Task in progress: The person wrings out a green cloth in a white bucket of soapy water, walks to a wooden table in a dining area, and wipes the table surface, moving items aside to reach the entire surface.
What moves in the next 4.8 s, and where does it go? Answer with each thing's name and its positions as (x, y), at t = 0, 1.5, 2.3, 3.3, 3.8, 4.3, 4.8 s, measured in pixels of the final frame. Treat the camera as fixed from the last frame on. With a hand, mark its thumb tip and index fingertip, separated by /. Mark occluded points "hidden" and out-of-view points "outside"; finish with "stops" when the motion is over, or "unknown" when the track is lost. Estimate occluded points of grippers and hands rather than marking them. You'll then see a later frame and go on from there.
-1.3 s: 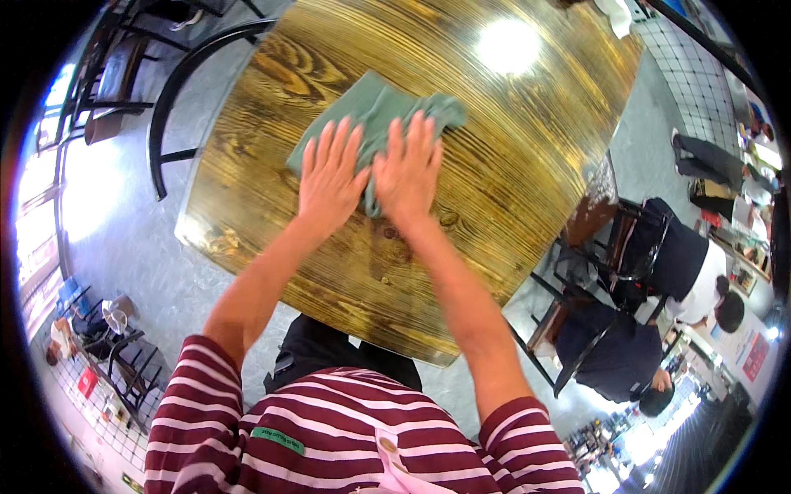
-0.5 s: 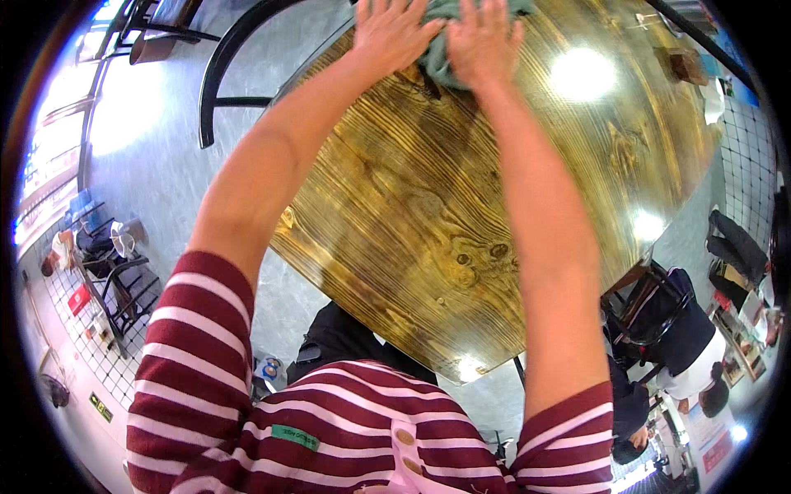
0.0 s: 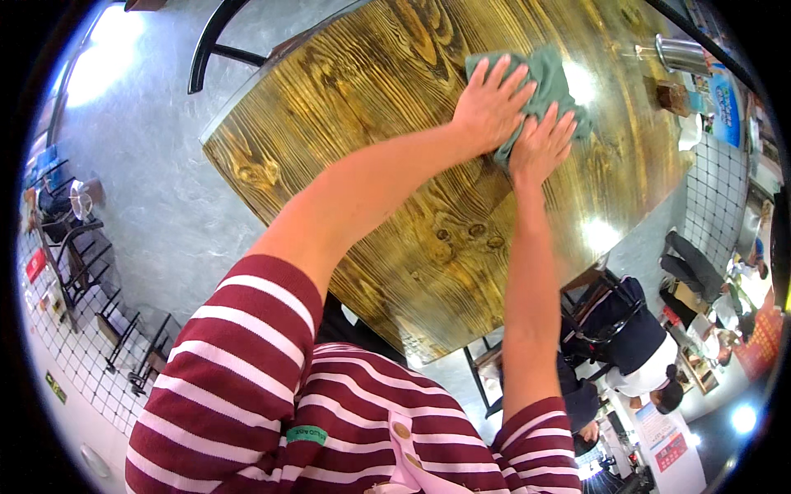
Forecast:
green cloth: (534, 93) (437, 304) (545, 228) (625, 182) (656, 139) (605, 159) (538, 208)
left hand: (519, 114)/(529, 83) (413, 329)/(424, 305) (518, 256)/(528, 233) (610, 211)/(620, 186) (644, 156)/(654, 136) (591, 197)/(595, 167) (541, 220)/(537, 202)
right hand: (528, 116)/(554, 105) (425, 328)/(446, 315) (538, 245)/(561, 228) (621, 199)/(636, 187) (656, 150)/(667, 141) (603, 178)/(618, 160) (545, 221)/(545, 196)

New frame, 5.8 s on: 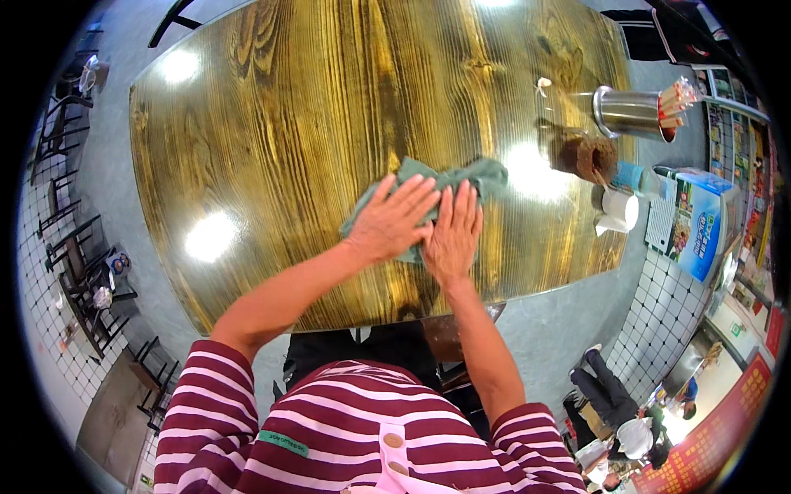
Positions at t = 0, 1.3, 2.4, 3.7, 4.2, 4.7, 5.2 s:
green cloth: (423, 201) (347, 76) (199, 119) (317, 30) (244, 118) (229, 260) (183, 130)
left hand: (434, 223)/(441, 190) (346, 82)/(341, 51) (194, 130)/(179, 113) (293, 4)/outside (246, 135)/(233, 110) (232, 292)/(220, 266) (184, 147)/(173, 127)
right hand: (436, 215)/(456, 186) (357, 78)/(365, 47) (201, 113)/(195, 85) (312, 1)/outside (257, 120)/(256, 90) (239, 278)/(228, 253) (192, 132)/(188, 106)

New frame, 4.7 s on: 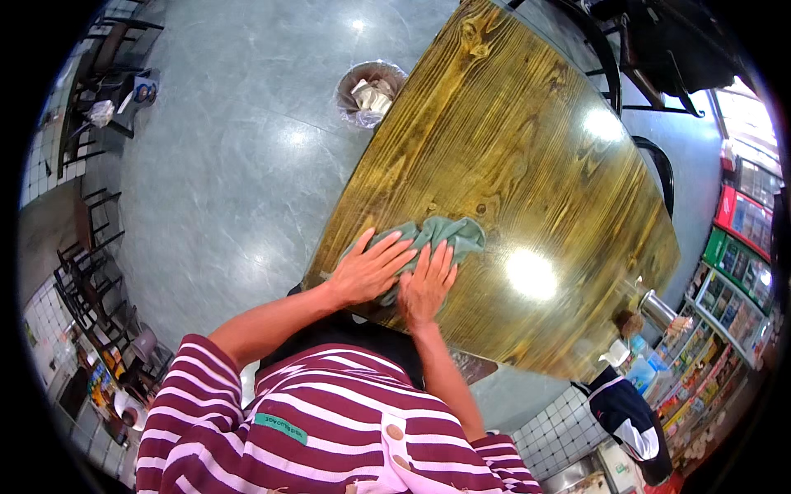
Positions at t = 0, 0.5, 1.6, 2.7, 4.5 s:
green cloth: (423, 247) (497, 110) (409, 235) (414, 218) (534, 94)
left hand: (399, 275)/(414, 247) (488, 124)/(498, 97) (376, 264)/(395, 240) (381, 234)/(405, 217) (510, 78)/(539, 80)
right hand: (414, 267)/(430, 242) (501, 121)/(518, 100) (389, 259)/(408, 238) (392, 227)/(422, 223) (521, 93)/(544, 109)

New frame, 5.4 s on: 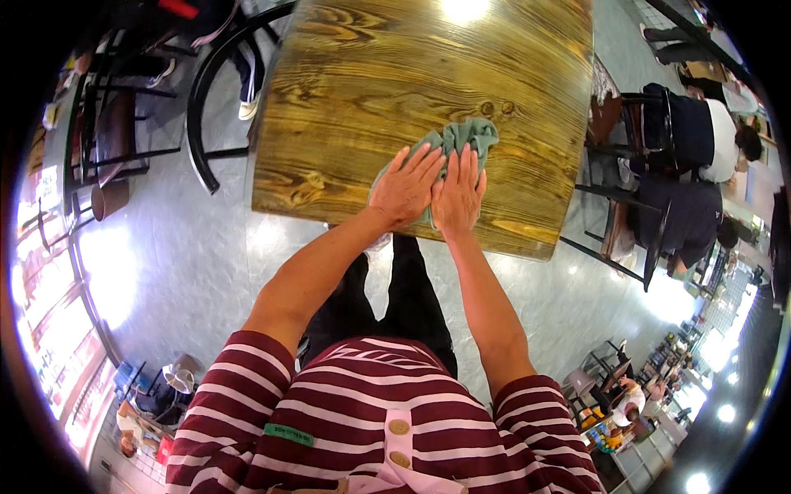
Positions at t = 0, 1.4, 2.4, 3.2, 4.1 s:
green cloth: (441, 161) (453, 181) (475, 120) (452, 165) (452, 165)
left hand: (434, 185)/(441, 156) (443, 205)/(451, 173) (463, 144)/(470, 116) (319, 395)/(320, 390) (311, 365)/(309, 362)
right hand: (442, 178)/(455, 152) (454, 203)/(470, 178) (476, 138)/(493, 116) (462, 398)/(460, 394) (449, 375)/(446, 365)

